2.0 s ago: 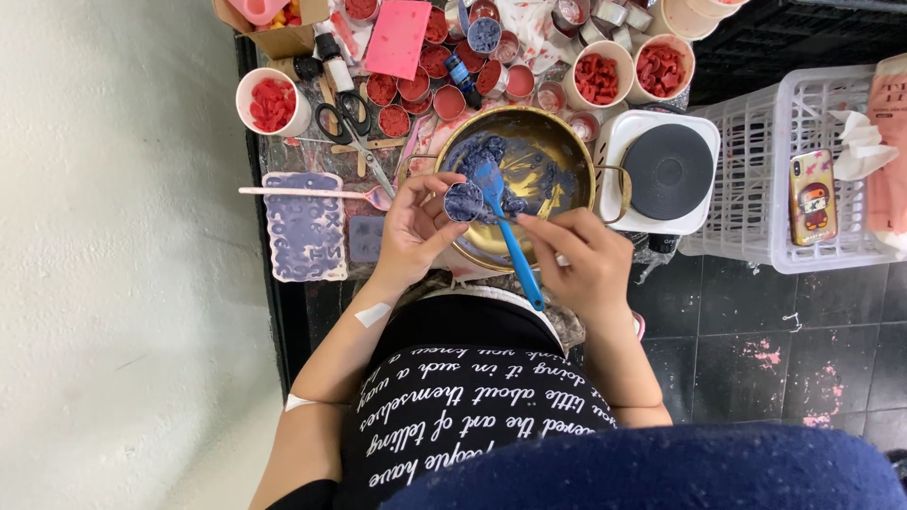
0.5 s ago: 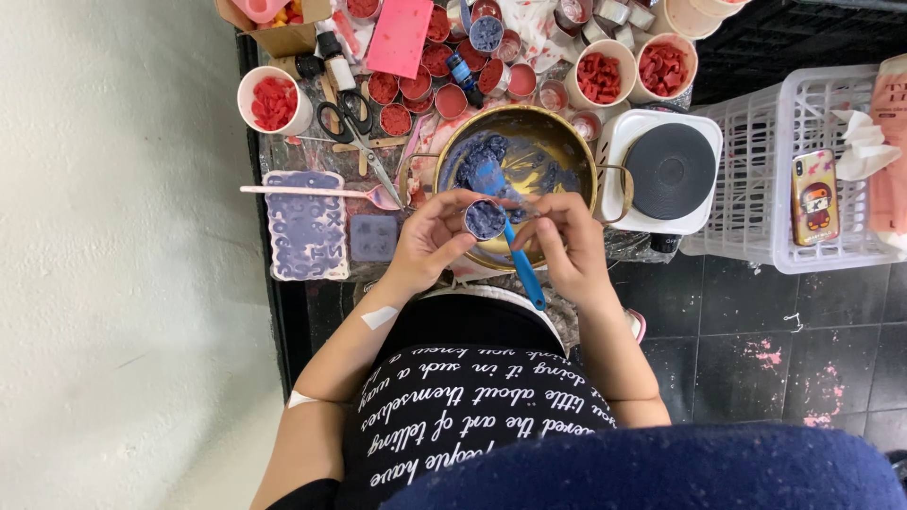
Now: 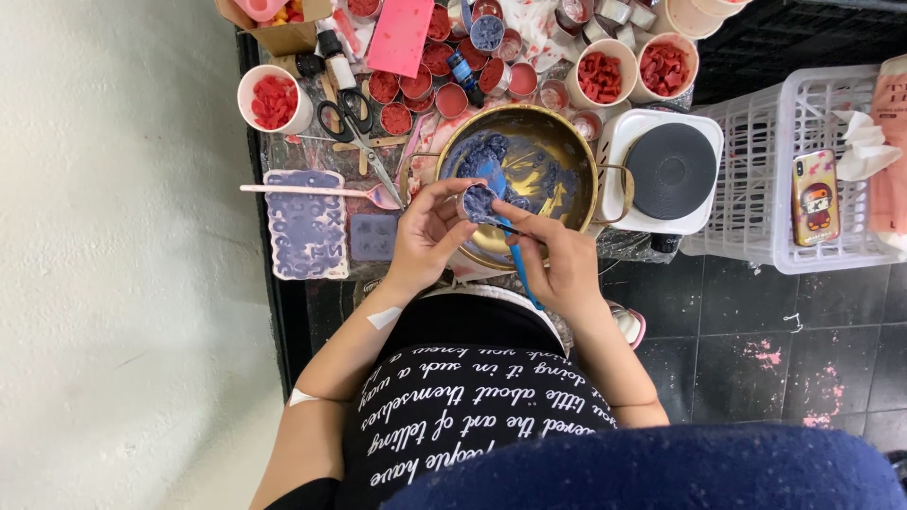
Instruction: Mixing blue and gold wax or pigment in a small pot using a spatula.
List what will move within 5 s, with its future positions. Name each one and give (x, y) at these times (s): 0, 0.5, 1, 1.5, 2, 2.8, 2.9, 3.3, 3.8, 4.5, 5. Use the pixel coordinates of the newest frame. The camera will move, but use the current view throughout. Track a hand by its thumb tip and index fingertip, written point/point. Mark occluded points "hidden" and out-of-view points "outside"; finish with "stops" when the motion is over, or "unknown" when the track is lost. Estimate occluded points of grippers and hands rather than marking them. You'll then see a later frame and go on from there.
small metal spatula: (507, 225) (507, 229) (496, 239) (490, 243) (495, 231) (504, 212) (509, 211) (527, 207) (527, 208) hidden hidden
left hand: (473, 226)/(468, 185) (477, 229)/(466, 190) (479, 222)/(460, 196) (480, 229)/(461, 200) (481, 234)/(466, 198) (446, 206)/(481, 194) (443, 207)/(477, 194) (451, 215)/(473, 182) (440, 211)/(463, 182) (475, 236)/(478, 191) (476, 236)/(475, 189)
right hand: (521, 233)/(520, 221) (521, 232)/(519, 221) (516, 241)/(515, 238) (515, 247)/(495, 220) (532, 242)/(523, 245) (543, 216)/(538, 211) (548, 215)/(543, 211) (556, 214)/(551, 209) (554, 214)/(551, 204) (515, 242)/(521, 238) (523, 238)/(522, 235)

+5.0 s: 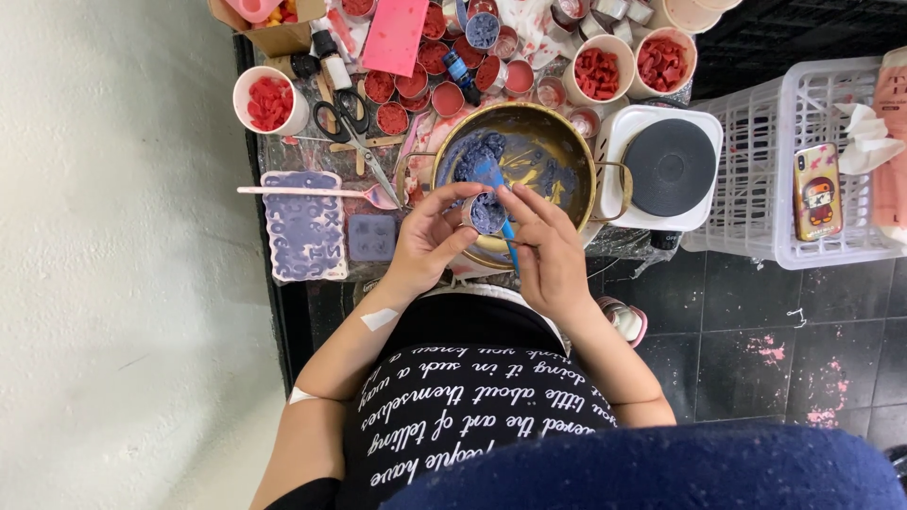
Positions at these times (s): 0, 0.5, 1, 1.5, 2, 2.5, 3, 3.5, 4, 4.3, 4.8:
small metal tin filled with blue wax: (485, 214) (486, 210) (494, 213) (493, 215) (497, 214) (499, 217) (496, 217) (503, 216) (503, 218) (500, 216) (485, 206)
small metal spatula: hidden hidden (551, 224) hidden hidden hidden hidden hidden hidden hidden (537, 203)
left hand: (473, 234)/(472, 188) (476, 230)/(474, 186) (484, 234)/(482, 190) (486, 235)/(484, 191) (487, 238)/(484, 193) (493, 246)/(481, 203) (499, 243)/(483, 207) (505, 243)/(486, 213) (505, 245)/(487, 216) (504, 240)/(485, 216) (491, 234)/(463, 200)
right hand: (520, 237)/(519, 233) (529, 233)/(526, 234) (550, 231)/(540, 229) (514, 246)/(515, 247) (540, 245)/(540, 244) (563, 250)/(559, 238) (519, 243)/(528, 257) (543, 238)/(542, 229) (555, 242)/(555, 234) (531, 239)/(537, 235) (581, 198)/(578, 190)

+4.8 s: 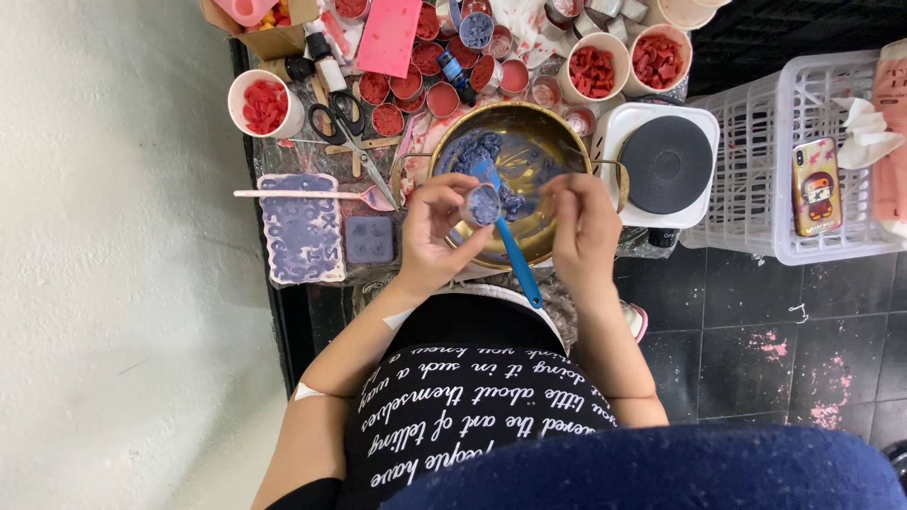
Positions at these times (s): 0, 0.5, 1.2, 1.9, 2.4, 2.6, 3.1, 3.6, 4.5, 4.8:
small metal tin filled with blue wax: (482, 204) (407, 189) (417, 191) (424, 131) hidden hidden hidden (437, 73) stops
small metal tin with red residue: hidden hidden hidden hidden hidden hidden hidden outside (464, 179) (455, 181)
small metal spatula: (534, 200) (488, 164) (497, 205) (539, 189) (541, 178) (538, 178) (545, 175) (552, 172) (491, 199) (547, 167)
left hand: (489, 232)/(460, 199) (426, 213)/(386, 161) (434, 210)/(413, 168) (438, 152)/(430, 100) (458, 94)/(451, 36) (472, 21)/outside outside outside (447, 180)/(464, 158) (432, 177)/(453, 159)
right hand: (578, 194)/(575, 186) (505, 177)/(509, 175) (511, 215)/(505, 210) (553, 207)/(546, 201) (528, 208)/(536, 201) (523, 207)/(535, 204) (529, 202)/(530, 204) (511, 219)/(546, 213) (523, 218)/(513, 195) (556, 195)/(552, 174)

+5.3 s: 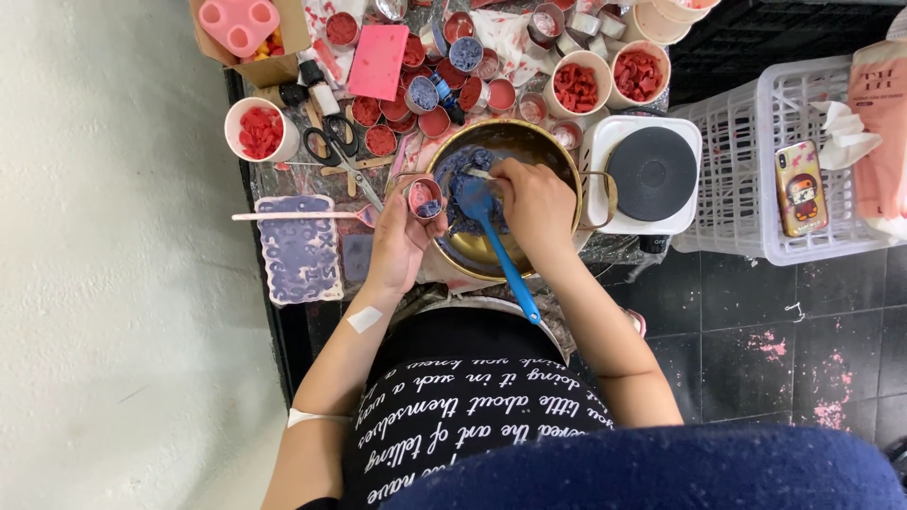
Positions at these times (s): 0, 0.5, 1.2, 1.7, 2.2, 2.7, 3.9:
small metal tin with red residue: (425, 198) (422, 199) (412, 198) (463, 214) (436, 200) (519, 224) (391, 158)
small metal spatula: (482, 174) (489, 177) (466, 222) (487, 206) (529, 195) hidden (492, 225)
blue silicone spatula: (497, 248) (497, 248) (497, 248) (497, 248) (497, 248) (502, 246) (409, 199)
left hand: (394, 196)/(426, 184) (394, 195)/(424, 180) (380, 193)/(416, 183) (442, 213)/(460, 193) (408, 197)/(434, 181) (495, 212)/(521, 209) (362, 142)/(399, 131)
right hand: (502, 177)/(499, 175) (508, 167)/(500, 163) (488, 222)/(478, 216) (525, 212)/(519, 205) (553, 207)/(550, 198) (524, 236)/(530, 222) (501, 239)/(498, 238)

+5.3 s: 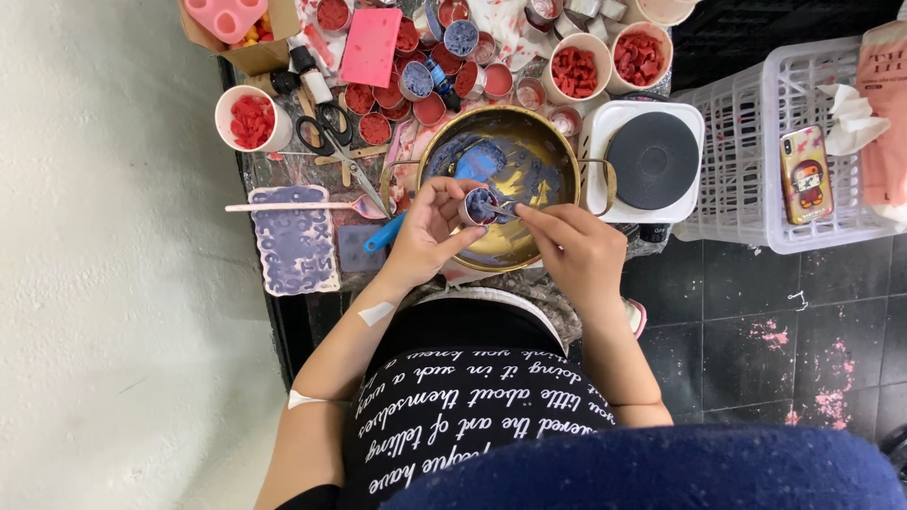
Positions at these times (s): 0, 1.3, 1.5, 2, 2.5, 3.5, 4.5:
small metal tin with red residue: (479, 205) (443, 187) (442, 190) (472, 199) (477, 197) (471, 198) (466, 200)
small metal spatula: (506, 211) (473, 233) (503, 225) (496, 204) (492, 198) (489, 210) (494, 197)
left hand: (479, 234)/(461, 199) (444, 214)/(426, 172) (447, 216)/(424, 179) (477, 227)/(455, 189) (480, 226)/(457, 190) (480, 221)/(451, 196) (476, 214)/(446, 204)
right hand: (526, 222)/(520, 205) (487, 235)/(489, 230) (515, 233)/(512, 223) (530, 224)/(510, 202) (525, 218)/(519, 200) (512, 227)/(505, 210) (520, 216)/(514, 200)

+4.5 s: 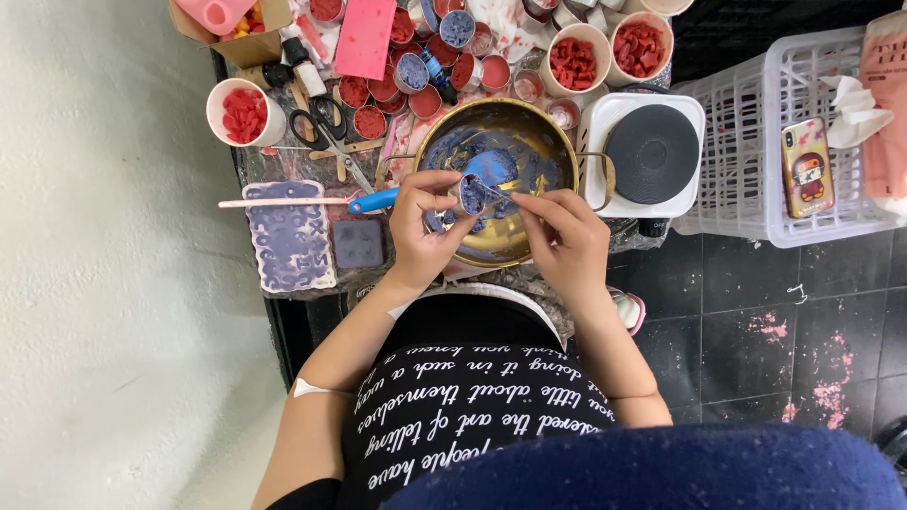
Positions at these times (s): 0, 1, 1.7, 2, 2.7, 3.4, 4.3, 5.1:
small metal tin with red residue: (468, 195) (462, 200) (407, 177) (421, 180) (473, 203) stops
small metal spatula: (496, 193) (515, 193) (487, 245) (495, 249) (490, 201) (500, 209) (488, 208) (493, 205)
left hand: (478, 210)/(447, 200) (474, 216)/(443, 211) (420, 197)/(388, 160) (430, 202)/(404, 163) (458, 212)/(472, 176) (468, 214)/(476, 178) (466, 217)/(460, 176) (468, 224)/(454, 192)
right hand: (522, 212)/(516, 196) (538, 217)/(534, 199) (500, 247)/(500, 245) (515, 251)/(511, 246) (519, 223)/(509, 203) (521, 230)/(512, 209) (512, 235)/(507, 214) (515, 228)/(507, 205)

